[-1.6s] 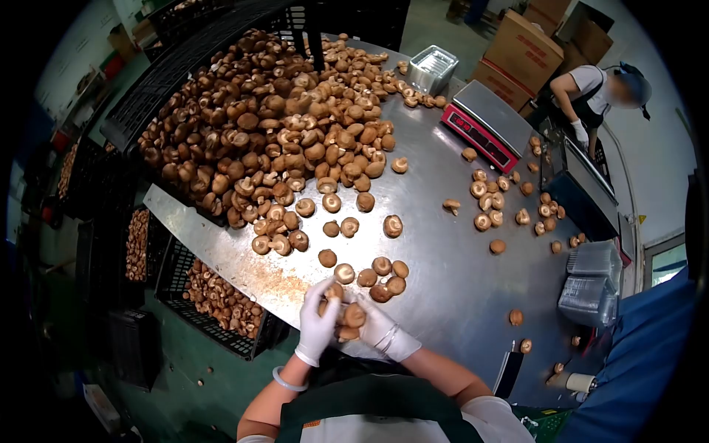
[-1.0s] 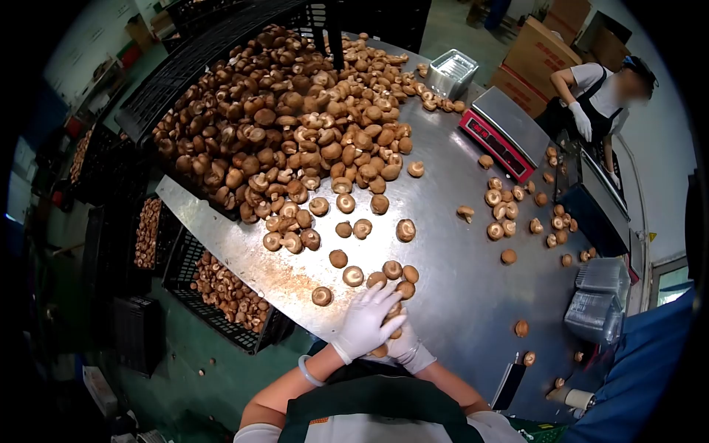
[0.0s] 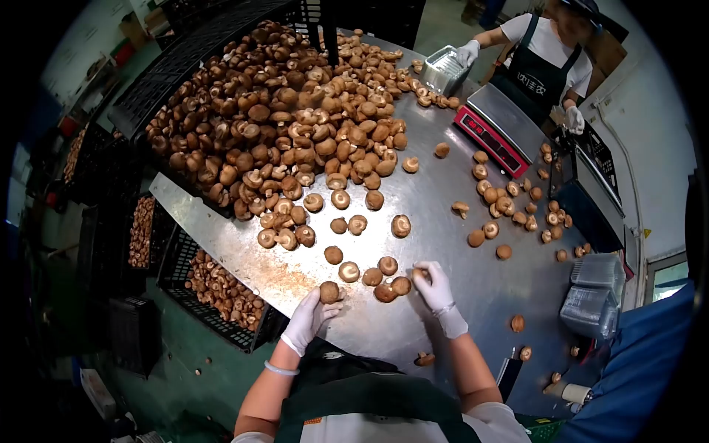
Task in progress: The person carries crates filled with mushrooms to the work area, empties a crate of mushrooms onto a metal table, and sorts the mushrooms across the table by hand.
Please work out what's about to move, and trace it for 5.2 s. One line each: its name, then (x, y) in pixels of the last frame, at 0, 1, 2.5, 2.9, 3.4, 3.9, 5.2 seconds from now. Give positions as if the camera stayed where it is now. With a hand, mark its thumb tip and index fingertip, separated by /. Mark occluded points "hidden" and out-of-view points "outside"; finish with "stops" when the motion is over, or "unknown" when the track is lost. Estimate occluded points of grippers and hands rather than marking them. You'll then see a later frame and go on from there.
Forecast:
small brown mushroom: (424, 359) (424, 359) (424, 359) (424, 359) (424, 359) (352, 348) hidden
left hand: (314, 287)/(334, 287) (323, 319)/(322, 304) (232, 426)/(227, 410) outside/(230, 430) (243, 366)/(232, 339) (338, 362)/(340, 340) (270, 196)/(258, 168)
right hand: (411, 280)/(413, 263) (462, 228)/(471, 221) (333, 326)/(318, 317) (426, 342)/(410, 332) (455, 346)/(455, 336) (360, 374)/(359, 336) (366, 138)/(370, 127)

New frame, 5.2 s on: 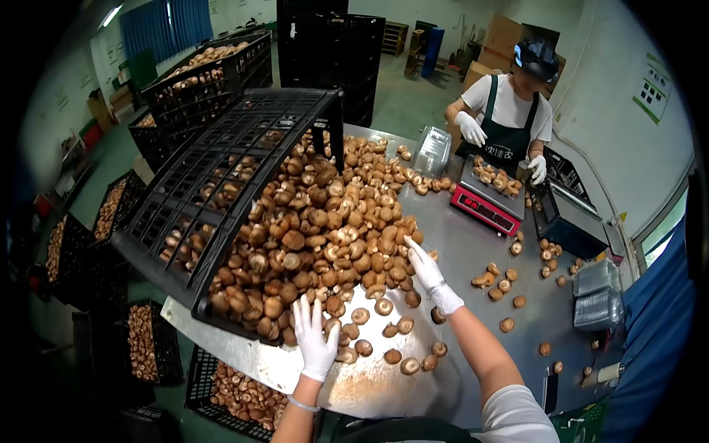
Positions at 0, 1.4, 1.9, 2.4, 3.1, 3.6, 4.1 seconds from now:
left hand: (336, 326)/(317, 301) (393, 338)/(387, 318) (322, 368)/(304, 358) (324, 363)/(301, 352) (323, 366)/(301, 357) (321, 368)/(304, 359) (327, 364)/(315, 356)
right hand: (408, 252)/(405, 239) (390, 295)/(380, 284) (413, 213)/(407, 210) (389, 241)/(385, 241) (394, 284)/(389, 284) (388, 289)/(382, 286) (433, 284)/(421, 273)

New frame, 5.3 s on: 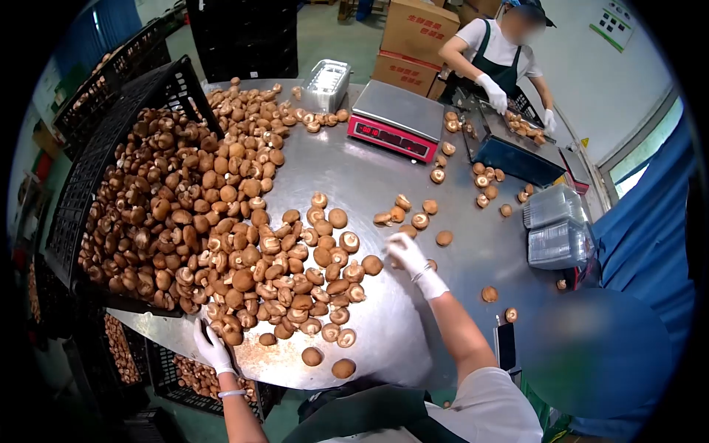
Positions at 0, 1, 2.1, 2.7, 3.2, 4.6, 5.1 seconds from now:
brown mushroom: hidden hidden hidden hidden hidden (281, 339) (273, 357)
left hand: (207, 328)/(198, 320) (207, 328)/(198, 321) (206, 328)/(197, 321) (208, 328)/(199, 320) (209, 328)/(199, 320) (301, 361)/(288, 343) (264, 360)/(269, 346)
right hand: (385, 249)/(385, 243) (384, 239)/(380, 232) (444, 209)/(444, 202) (432, 222)/(438, 204) (414, 224)/(419, 200) (304, 339)/(285, 320) (310, 325)/(295, 314)

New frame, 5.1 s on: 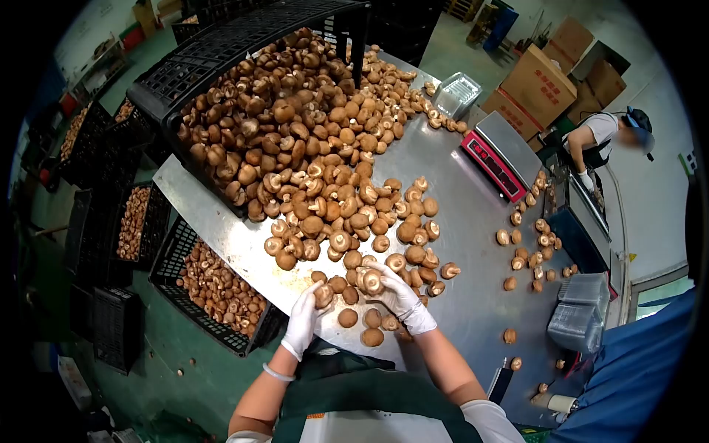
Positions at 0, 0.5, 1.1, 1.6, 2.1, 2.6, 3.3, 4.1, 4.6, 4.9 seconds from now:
handful of brown mushrooms: (371, 281) (367, 298) (462, 261) hidden hidden hidden hidden hidden hidden hidden
brown mushroom with pale underside: hidden hidden (374, 318) (372, 318) (372, 296) (503, 241) hidden hidden hidden hidden
handful of brown mushrooms: hidden hidden hidden hidden hidden hidden (432, 269) (409, 277) (403, 272) (412, 277)
pair of brown mushrooms: hidden hidden hidden hidden hidden (357, 293) (396, 273) (371, 277) (336, 290) (241, 287)
left hand: (313, 294)/(322, 284) (331, 313)/(316, 281) (321, 314)/(316, 299) (352, 326)/(350, 305) (357, 328)/(356, 301) (359, 298)/(358, 280) (385, 264)/(395, 269) (356, 274)/(373, 275) (327, 284)/(343, 279) (245, 287)/(251, 270)
right hand: (382, 280)/(367, 266) (380, 277)/(359, 275) (488, 252)/(468, 246) (375, 339)/(367, 325) (381, 293)/(357, 291) (511, 250)/(496, 244) (444, 265)/(431, 257) (428, 264)/(408, 255) (434, 258)/(401, 253) (436, 265)/(409, 258)

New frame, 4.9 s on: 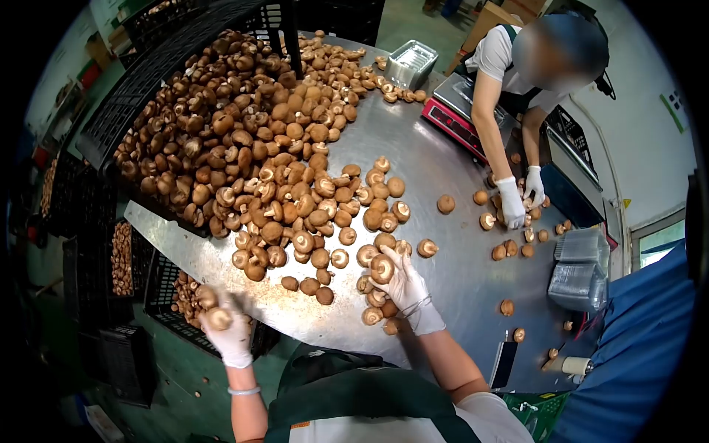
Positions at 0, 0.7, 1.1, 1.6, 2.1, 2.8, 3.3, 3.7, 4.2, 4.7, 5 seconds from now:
handful of brown mushrooms: hidden hidden hidden hidden hidden hidden hidden (381, 202) (381, 256) (384, 270) (466, 216)
brown mushroom with pale underside: hidden hidden hidden hidden hidden hidden hidden hidden (364, 256) (367, 266) (240, 264)
left hand: (215, 308)/(220, 290) (182, 324)/(192, 310) (305, 274)/(303, 264) (319, 261)/(318, 245) (335, 279)/(335, 255) (345, 282)/(346, 269) (350, 279)/(344, 250) (366, 272)/(365, 253) (366, 269)/(360, 241) (370, 281)/(362, 250) (250, 275)/(232, 255)
right hand: (405, 251)/(376, 248) (380, 251)/(375, 242) (361, 279)/(366, 263) (373, 256)/(361, 245) (384, 245)/(365, 245) (371, 232)/(373, 207) (385, 196)/(385, 195) (377, 207)/(385, 192) (389, 238)/(365, 233) (396, 250)/(372, 248) (484, 210)/(467, 205)

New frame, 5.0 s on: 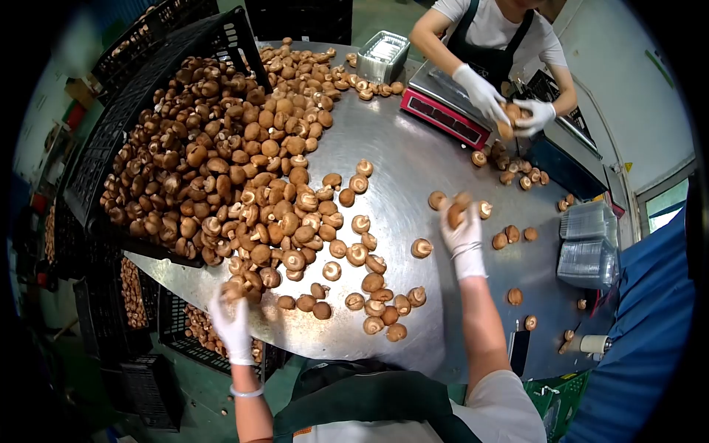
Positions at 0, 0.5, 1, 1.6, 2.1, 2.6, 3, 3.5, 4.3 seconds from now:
round brown mushroom: hidden (375, 262) (400, 262) (475, 193) hidden hidden hidden hidden hidden
handful of brown mushrooms: hidden hidden hidden hidden hidden (385, 296) (328, 314) (286, 358) hidden
left hand: (243, 302)/(223, 285) (311, 287)/(296, 267) (355, 260)/(357, 258) (366, 286)/(374, 270) (356, 267)/(362, 257) (385, 299)/(389, 284) (311, 294)/(329, 305) (256, 341)/(283, 332) (258, 220)/(247, 207)
right hand: (477, 201)/(458, 197) (368, 269)/(378, 255) (404, 242)/(393, 237) (490, 198)/(469, 195) (366, 285)/(366, 253) (412, 280)/(412, 269) (399, 303)/(401, 280) (362, 315)/(361, 296) (264, 216)/(253, 185)

